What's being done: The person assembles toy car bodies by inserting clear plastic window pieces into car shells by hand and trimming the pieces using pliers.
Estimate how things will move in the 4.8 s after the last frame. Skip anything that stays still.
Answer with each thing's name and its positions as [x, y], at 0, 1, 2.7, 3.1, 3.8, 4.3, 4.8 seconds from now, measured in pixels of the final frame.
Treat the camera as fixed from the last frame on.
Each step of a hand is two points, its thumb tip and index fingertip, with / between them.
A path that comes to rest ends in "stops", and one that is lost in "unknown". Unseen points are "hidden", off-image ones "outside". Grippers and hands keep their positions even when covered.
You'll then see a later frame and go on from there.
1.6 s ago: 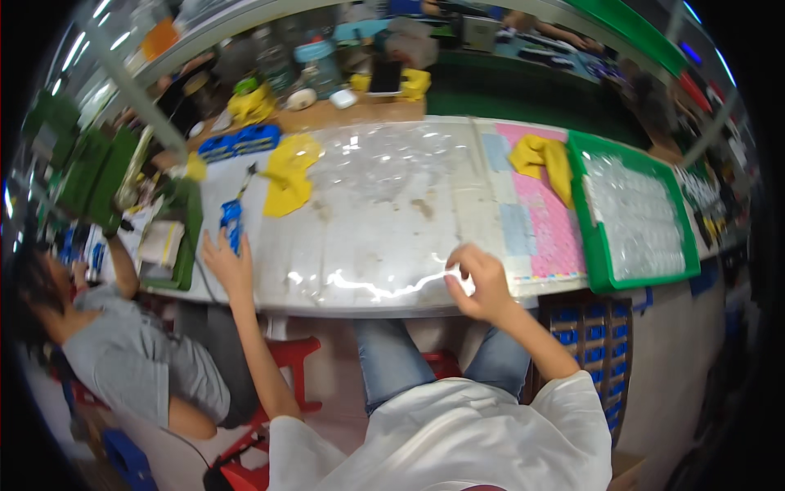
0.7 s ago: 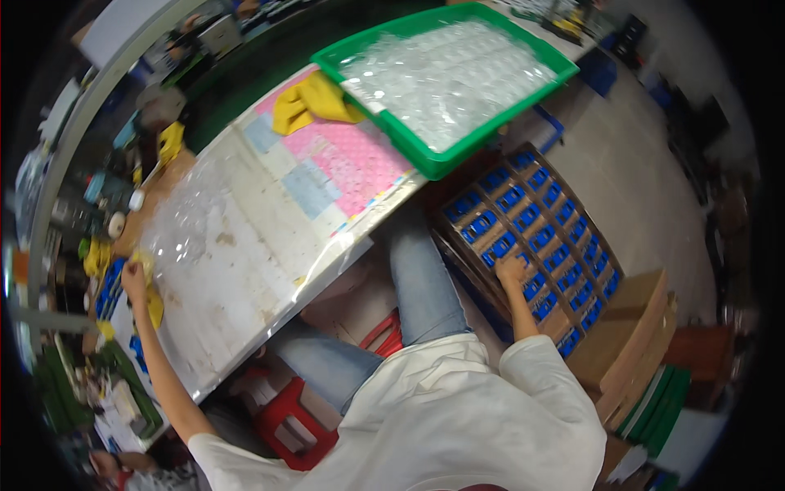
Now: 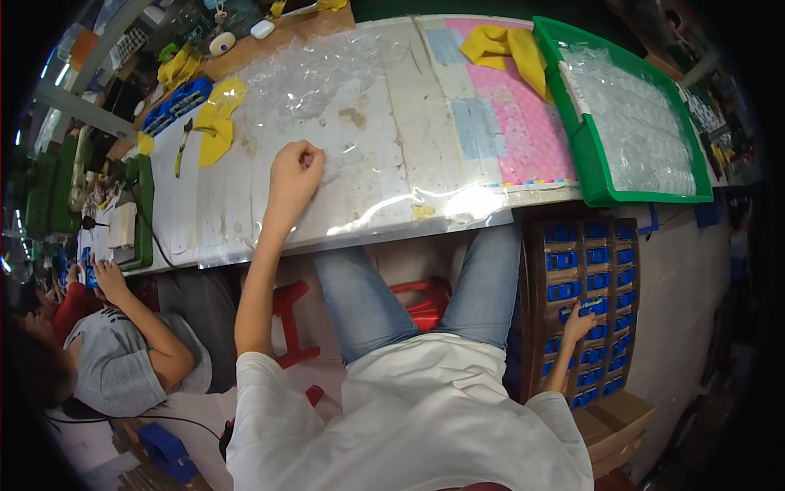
blue toy car shell: [586, 309] [457, 169] [463, 179] [463, 179] [462, 179] [458, 183] [439, 197]
clear plastic window piece: [334, 162] [361, 193] [466, 217] [465, 209] [463, 202] [462, 203] [443, 220]
left hand: [321, 154]/[317, 159] [344, 220]/[349, 207] [454, 252]/[463, 234] [449, 241]/[462, 226] [454, 235]/[459, 217] [441, 204]/[425, 177] [433, 197]/[419, 191]
right hand: [577, 302]/[588, 312] [501, 177]/[461, 157] [493, 182]/[451, 162] [491, 184]/[455, 162] [488, 183]/[457, 164] [485, 193]/[456, 169] [443, 214]/[443, 204]

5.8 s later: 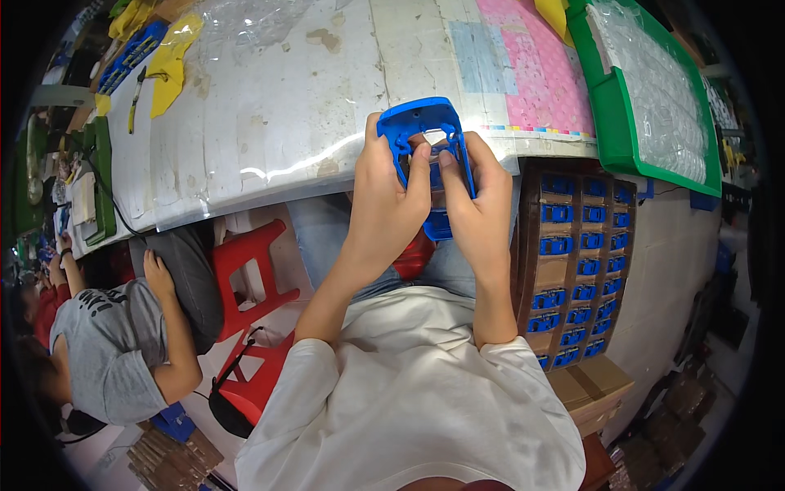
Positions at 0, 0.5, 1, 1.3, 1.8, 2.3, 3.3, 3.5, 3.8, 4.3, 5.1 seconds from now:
blue toy car shell: [429, 163] [416, 156] [416, 159] [421, 153] [415, 153] [421, 153] [428, 154] [429, 156] [419, 141] [199, 145] [128, 169]
clear plastic window piece: [433, 168] [426, 162] [425, 164] [428, 155] [421, 157] [426, 159] [430, 161] [432, 165] [442, 147] [199, 148] [128, 171]
left hand: [425, 149]/[408, 128] [410, 135]/[392, 118] [415, 132]/[395, 126] [430, 156]/[417, 135] [431, 166]/[420, 145] [435, 173]/[426, 146] [440, 172]/[439, 152] [438, 184]/[417, 142] [453, 202]/[412, 138] [216, 163]/[197, 154] [241, 60]/[243, 42]
right hand: [446, 153]/[440, 153] [435, 184]/[426, 167] [436, 174]/[427, 167] [443, 168]/[432, 161] [441, 171]/[432, 155] [443, 174]/[434, 162] [444, 178]/[442, 158] [448, 181]/[441, 161] [491, 205]/[438, 148] [519, 240]/[521, 238] [557, 235]/[563, 246]

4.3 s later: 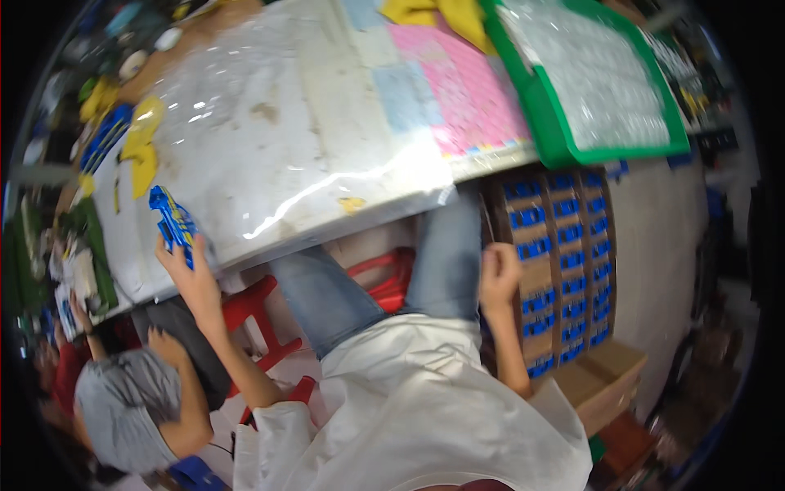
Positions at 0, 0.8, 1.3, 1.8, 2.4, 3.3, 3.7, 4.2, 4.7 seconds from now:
blue toy car shell: [175, 225] [118, 249] hidden hidden hidden hidden hidden hidden hidden
blue toy car shell: [532, 248] [537, 244] [542, 244] [413, 258] [393, 260] [430, 231] [411, 238] [404, 239] [397, 248]
clear plastic window piece: [175, 227] [119, 251] hidden hidden hidden hidden hidden hidden hidden
clear plastic window piece: hidden hidden [242, 183] [284, 213] [345, 230] [375, 261] [421, 250] [416, 270] [410, 263]
left hand: [194, 237]/[177, 230] [198, 139]/[196, 123] [244, 185]/[237, 167] [267, 218]/[265, 204] [290, 223]/[307, 201] [372, 298]/[383, 290] [412, 314]/[422, 305] [408, 319]/[419, 311] [404, 315]/[415, 308]
right hand: [487, 254]/[489, 252] [536, 236]/[545, 245] [543, 239]/[557, 235] [456, 243]/[409, 218] [456, 238]/[389, 215] [489, 218]/[428, 183] [463, 222]/[408, 194] [452, 235]/[414, 194] [446, 243]/[407, 202]

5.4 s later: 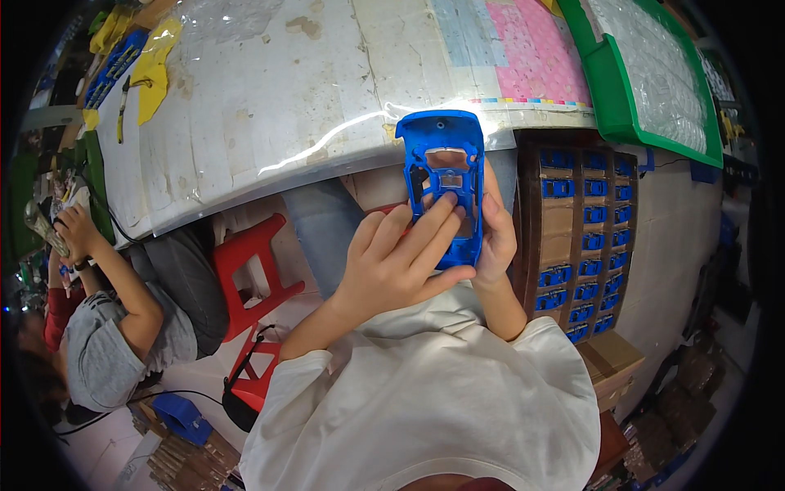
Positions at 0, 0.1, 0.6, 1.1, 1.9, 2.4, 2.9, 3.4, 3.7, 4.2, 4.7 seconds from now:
blue toy car shell: [443, 187] [442, 187] [428, 188] [432, 178] [423, 174] [422, 176] [408, 175] [407, 173] [408, 156] [139, 169] [121, 195]
clear plastic window piece: [448, 196] [447, 197] [434, 194] [434, 182] [428, 178] [427, 180] [416, 178] [416, 178] [416, 159] [141, 172] [121, 197]
left hand: [463, 256]/[454, 218] [453, 254]/[448, 218] [425, 169]/[406, 148] [423, 164]/[410, 148] [420, 160]/[414, 149] [418, 162]/[415, 151] [404, 156]/[394, 145] [396, 153]/[394, 154] [421, 175]/[365, 127] [150, 168]/[125, 175] [186, 395]/[230, 423]
right hand: [492, 193]/[448, 150] [490, 194]/[446, 149] [455, 208]/[441, 156] [441, 163]/[438, 153] [437, 163]/[438, 155] [437, 167]/[439, 160] [426, 187]/[425, 158] [429, 193]/[418, 162] [423, 195]/[430, 153] [546, 211]/[543, 211] [546, 185]/[557, 190]

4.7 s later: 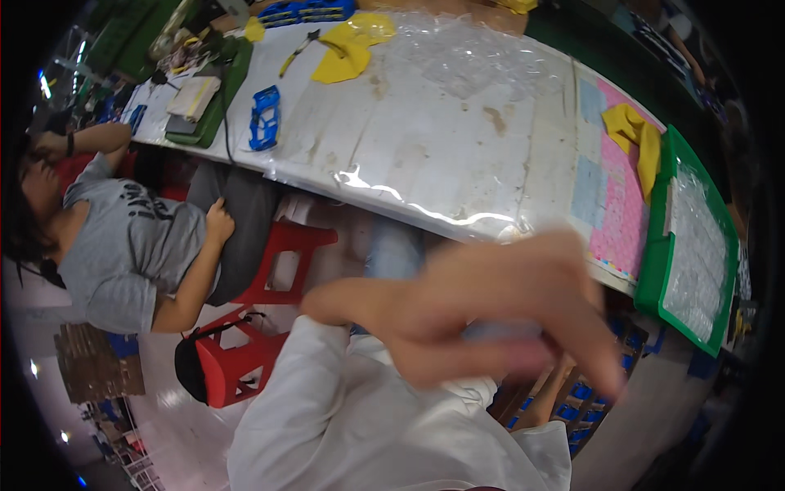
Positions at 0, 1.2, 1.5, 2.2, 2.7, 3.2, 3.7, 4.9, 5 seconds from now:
blue toy car shell: [584, 330] [584, 330] [584, 330] [584, 330] [584, 335] [596, 309] [516, 305] [568, 299] [569, 300]
clear plastic window piece: hidden hidden hidden hidden [468, 167] [455, 162] [453, 189] [476, 298] [473, 304]
left hand: [513, 321]/[540, 338] [592, 473]/[604, 488] [567, 426]/[598, 443] [398, 99]/[401, 90] [445, 198]/[452, 185] [450, 192]/[453, 171] [456, 240]/[456, 197] [458, 318]/[475, 309] [455, 329]/[472, 320]
right hand: [566, 330]/[572, 338] [574, 343]/[581, 350] [569, 344]/[571, 348] [567, 337]/[581, 341] [581, 332]/[582, 347] [573, 340]/[578, 332] [526, 318]/[501, 276] [580, 315]/[554, 277] [580, 314]/[555, 277]

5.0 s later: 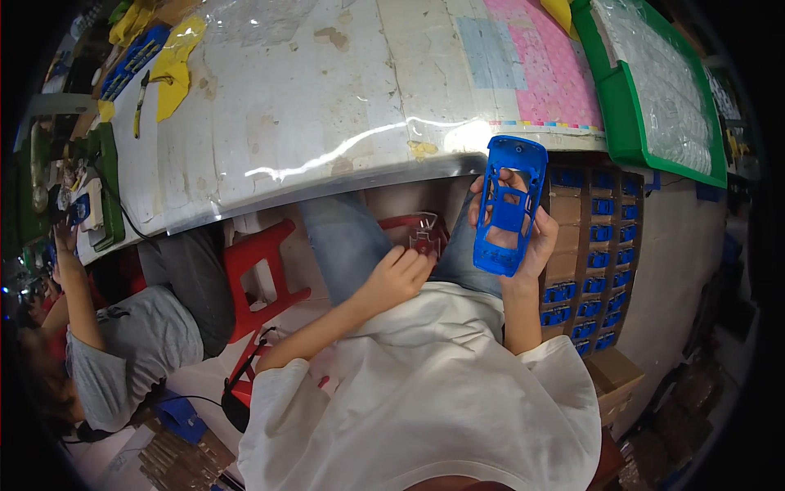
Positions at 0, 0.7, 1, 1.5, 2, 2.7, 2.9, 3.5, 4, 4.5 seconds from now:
blue toy car shell: [509, 205] [490, 205] [481, 210] [467, 212] [456, 211] [456, 212] [454, 213] [448, 203] [441, 197] [445, 192]
clear plastic window piece: [426, 234] [484, 234] [480, 228] [471, 218] [462, 216] [457, 214] [457, 215] [452, 206] [448, 200] [451, 196]
left hand: [420, 269]/[433, 252] [458, 275]/[482, 272] [456, 263]/[483, 254] [479, 280]/[477, 235] [447, 192]/[435, 178] [454, 195]/[446, 181] [454, 198]/[444, 185] [451, 185]/[441, 177] [446, 182]/[436, 167] [450, 177]/[443, 162]
right hand: [548, 201]/[497, 168] [532, 198]/[479, 170] [520, 206]/[477, 172] [509, 205]/[465, 167] [487, 214]/[469, 180] [465, 198]/[471, 190] [466, 200]/[471, 190] [463, 194]/[466, 178] [459, 191]/[464, 170] [463, 188]/[467, 168]

